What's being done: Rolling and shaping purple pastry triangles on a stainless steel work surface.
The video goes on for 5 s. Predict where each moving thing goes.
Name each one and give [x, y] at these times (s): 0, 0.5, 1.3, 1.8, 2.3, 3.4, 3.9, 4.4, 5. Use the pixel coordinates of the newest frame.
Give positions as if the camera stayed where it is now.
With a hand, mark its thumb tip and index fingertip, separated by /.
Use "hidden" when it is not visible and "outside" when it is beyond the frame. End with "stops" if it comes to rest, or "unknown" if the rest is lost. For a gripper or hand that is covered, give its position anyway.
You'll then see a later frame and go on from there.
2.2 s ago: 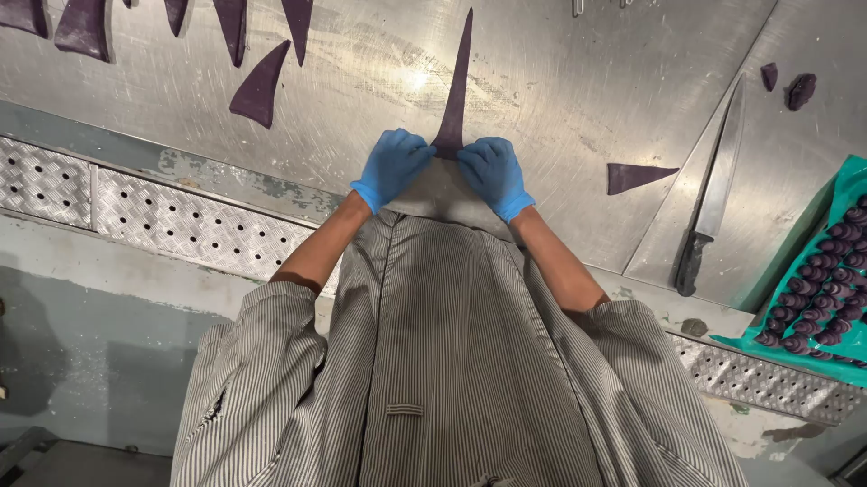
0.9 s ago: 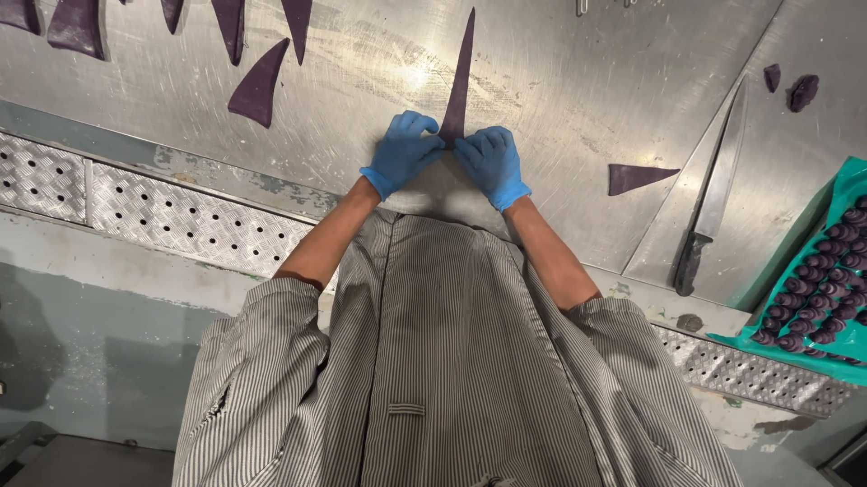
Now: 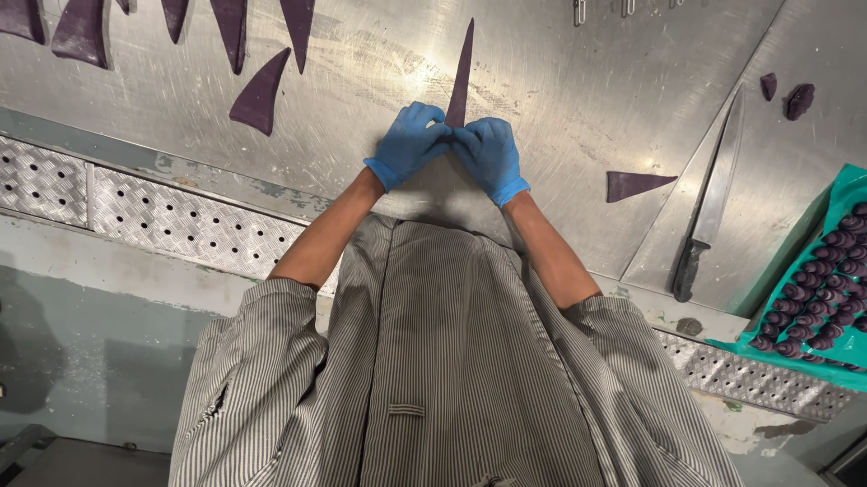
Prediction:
purple pastry dough triangle: [458, 108] [458, 109] [461, 103] [496, 125] [516, 169] [562, 207] [566, 214] [573, 216] [579, 220]
left hand: [449, 148]/[447, 133] [451, 142]/[452, 123] [463, 109]/[463, 103] [484, 140]/[500, 126] [506, 182]/[518, 153] [554, 221]/[570, 191] [566, 233]/[579, 208] [576, 241]/[585, 197] [577, 244]/[592, 215]
right hand: [455, 146]/[458, 133] [456, 139]/[457, 124] [468, 121]/[501, 75] [498, 144]/[500, 88] [526, 184]/[533, 122] [582, 215]/[598, 155] [584, 220]/[606, 162] [591, 226]/[620, 171] [589, 231]/[625, 188]

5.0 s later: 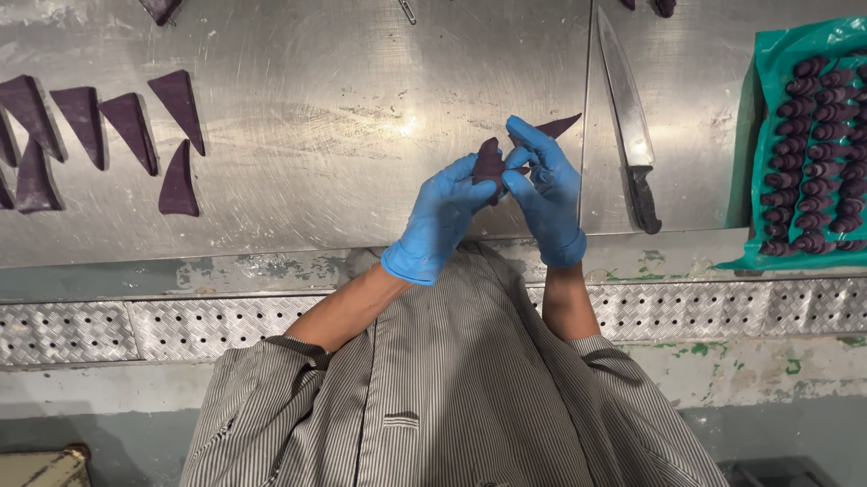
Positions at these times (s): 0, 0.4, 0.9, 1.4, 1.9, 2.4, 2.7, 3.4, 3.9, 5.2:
purple pastry dough triangle: [489, 166] [501, 172] [589, 185] [698, 202] [800, 244] [798, 232] [801, 226] hidden hidden hidden
purple pastry dough triangle: [554, 129] [554, 129] [554, 129] [554, 129] [554, 129] [566, 138] [564, 129] [490, 151] [469, 151] [458, 116]
left hand: [486, 185]/[501, 158] [498, 190]/[508, 158] [577, 186]/[587, 162] [705, 187]/[699, 168] [535, 125]/[527, 102] [517, 151]/[512, 129] [516, 145]/[509, 141] [492, 185]/[478, 163] [492, 225]/[480, 183] [509, 208]/[485, 164]
right hand: [508, 175]/[517, 123] [517, 184]/[538, 136] [607, 197]/[628, 162] [699, 215]/[701, 192] [812, 243]/[796, 246] [812, 228]/[795, 242] [825, 226]/[809, 245] [496, 137]/[478, 143] [469, 135]/[461, 135] [447, 22]/[442, 26]

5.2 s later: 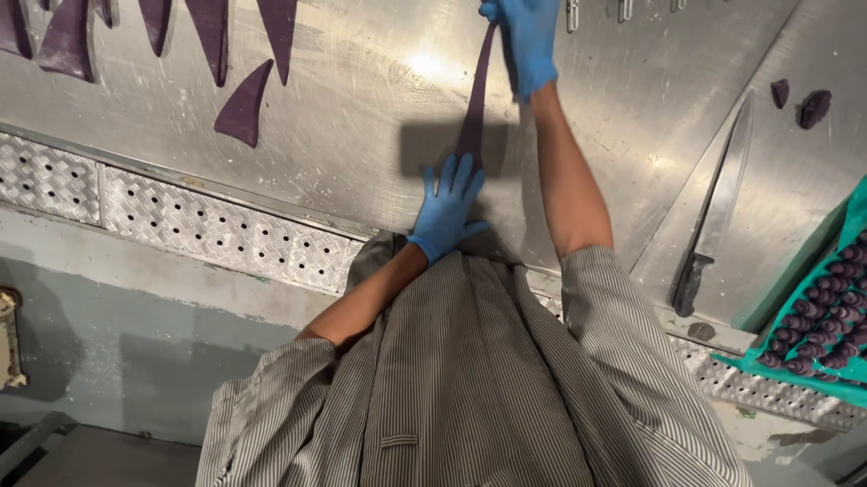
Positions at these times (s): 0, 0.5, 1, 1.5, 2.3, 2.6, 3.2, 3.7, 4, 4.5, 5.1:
left hand: [487, 228]/[479, 171] [447, 179]/[445, 165] [442, 173]/[436, 170] [449, 167]/[443, 155] [451, 174]/[440, 164] [452, 173]/[448, 166] [456, 170]/[449, 165] [462, 168]/[461, 153] [463, 165]/[459, 155] [464, 162]/[461, 146] [465, 152]/[461, 140]
right hand: outside [481, 186]/[482, 169] [476, 185]/[478, 177] [477, 177]/[480, 169] [463, 180]/[472, 171] [464, 173]/[476, 168] [469, 171]/[471, 160] [471, 167]/[472, 155] [467, 165]/[471, 152] [468, 159]/[470, 145] [466, 151]/[467, 138]

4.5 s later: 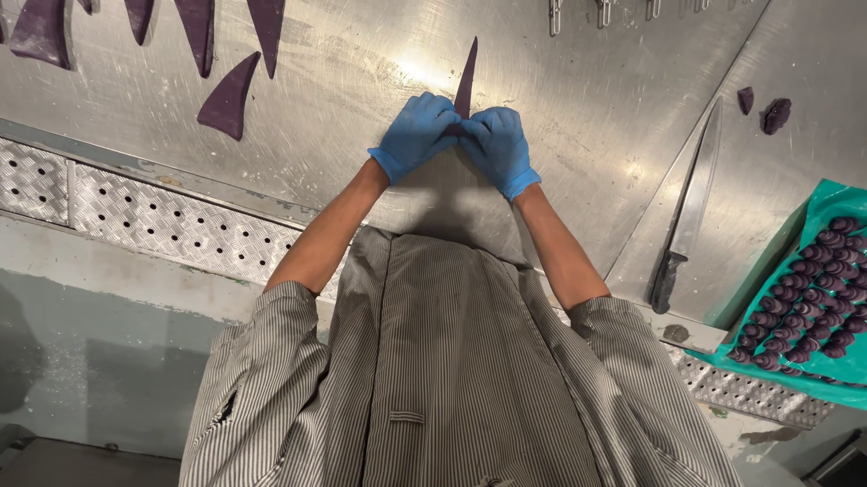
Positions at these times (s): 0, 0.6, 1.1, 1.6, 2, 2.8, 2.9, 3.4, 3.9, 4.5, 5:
purple pastry dough triangle: [462, 111] [460, 113] [457, 105] [496, 140] [527, 203] [596, 254] [601, 258] [627, 274] [635, 279] [671, 305] [699, 333]
left hand: [458, 140]/[455, 123] [458, 130]/[455, 118] [461, 114]/[465, 80] [486, 157]/[502, 141] [514, 216]/[523, 187] [583, 262]/[595, 233] [590, 269]/[606, 239] [612, 282]/[626, 245] [621, 297]/[638, 260] [656, 314]/[670, 286] [707, 330]/[706, 323]
right hand: [461, 139]/[463, 124] [459, 130]/[460, 116] [462, 121]/[480, 89] [496, 152]/[505, 97] [535, 224]/[564, 162] [610, 270]/[650, 220] [615, 272]/[657, 223] [643, 285]/[685, 241] [643, 297]/[687, 259] [669, 320]/[716, 300] [690, 344]/[706, 325]

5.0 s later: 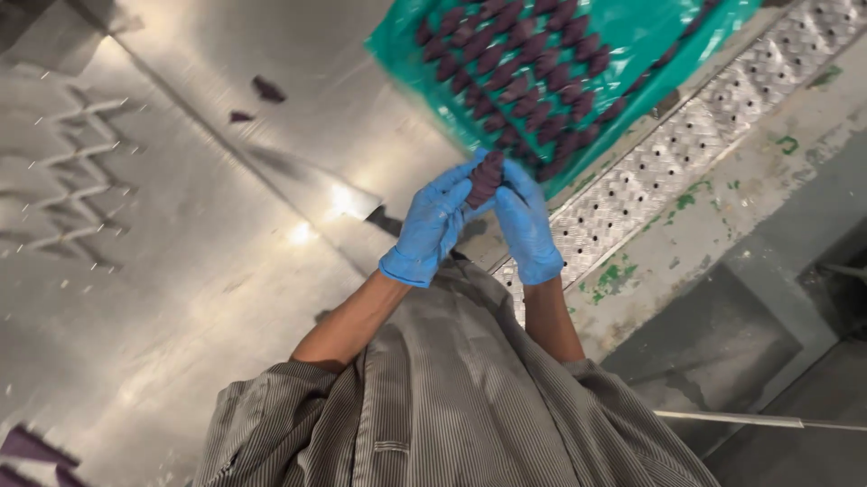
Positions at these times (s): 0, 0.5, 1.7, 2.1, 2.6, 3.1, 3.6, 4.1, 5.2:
purple pastry dough triangle: [485, 179] [579, 111] hidden hidden hidden hidden hidden hidden hidden
purple pastry dough triangle: outside outside outside outside [84, 329] [42, 333] [12, 290] [113, 260] [183, 239]
purple pastry dough triangle: hidden hidden hidden hidden [183, 278] [172, 265] [230, 192] [272, 188] [298, 50]
left hand: [463, 185]/[477, 164] [480, 146]/[475, 122] [235, 246]/[246, 242] [145, 286]/[124, 282] [167, 281]/[164, 283] [171, 267]/[166, 276] [243, 214]/[193, 188] [261, 198]/[241, 174] [246, 229]/[241, 213]
right hand: [497, 191]/[494, 155] [596, 105]/[585, 115] [479, 75]/[474, 52] [379, 70]/[366, 40] [278, 184]/[261, 170] [261, 229]/[254, 224] [253, 196]/[248, 191] [287, 177]/[280, 179] outside/[323, 1]

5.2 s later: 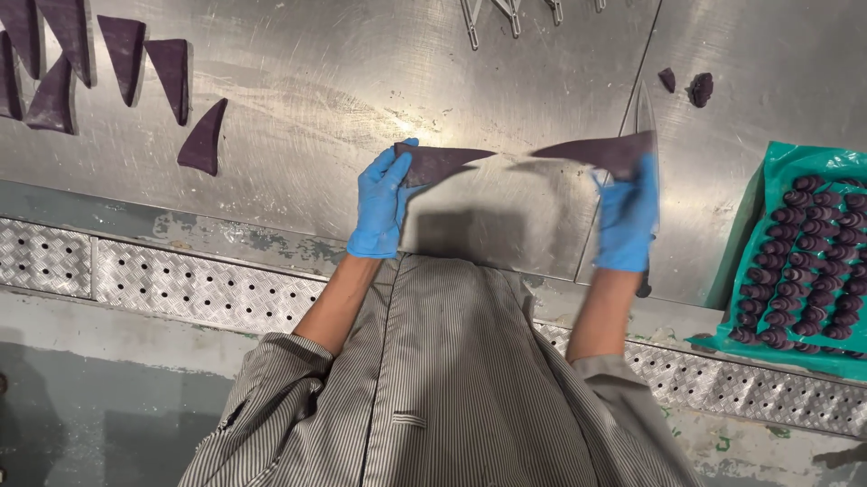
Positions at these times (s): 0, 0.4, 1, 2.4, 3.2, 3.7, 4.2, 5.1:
purple pastry dough triangle: [436, 161] [420, 164] [428, 177] [434, 145] [427, 148] [425, 146] [418, 149] [416, 151]
purple pastry dough triangle: [607, 153] [564, 140] stops
left hand: [404, 158]/[413, 143] [398, 161]/[406, 152] [432, 198]/[409, 182] [467, 235]/[449, 193] [418, 214]/[404, 180] [408, 187]/[401, 179] [410, 179]/[403, 171] [411, 194]/[411, 183]
right hand: [650, 159]/[638, 145] [542, 174]/[542, 169] [428, 149]/[418, 152] [431, 60]/[423, 65] [447, 126]/[454, 104] [444, 186]/[440, 172] [433, 182]/[433, 171] [431, 189]/[427, 174]

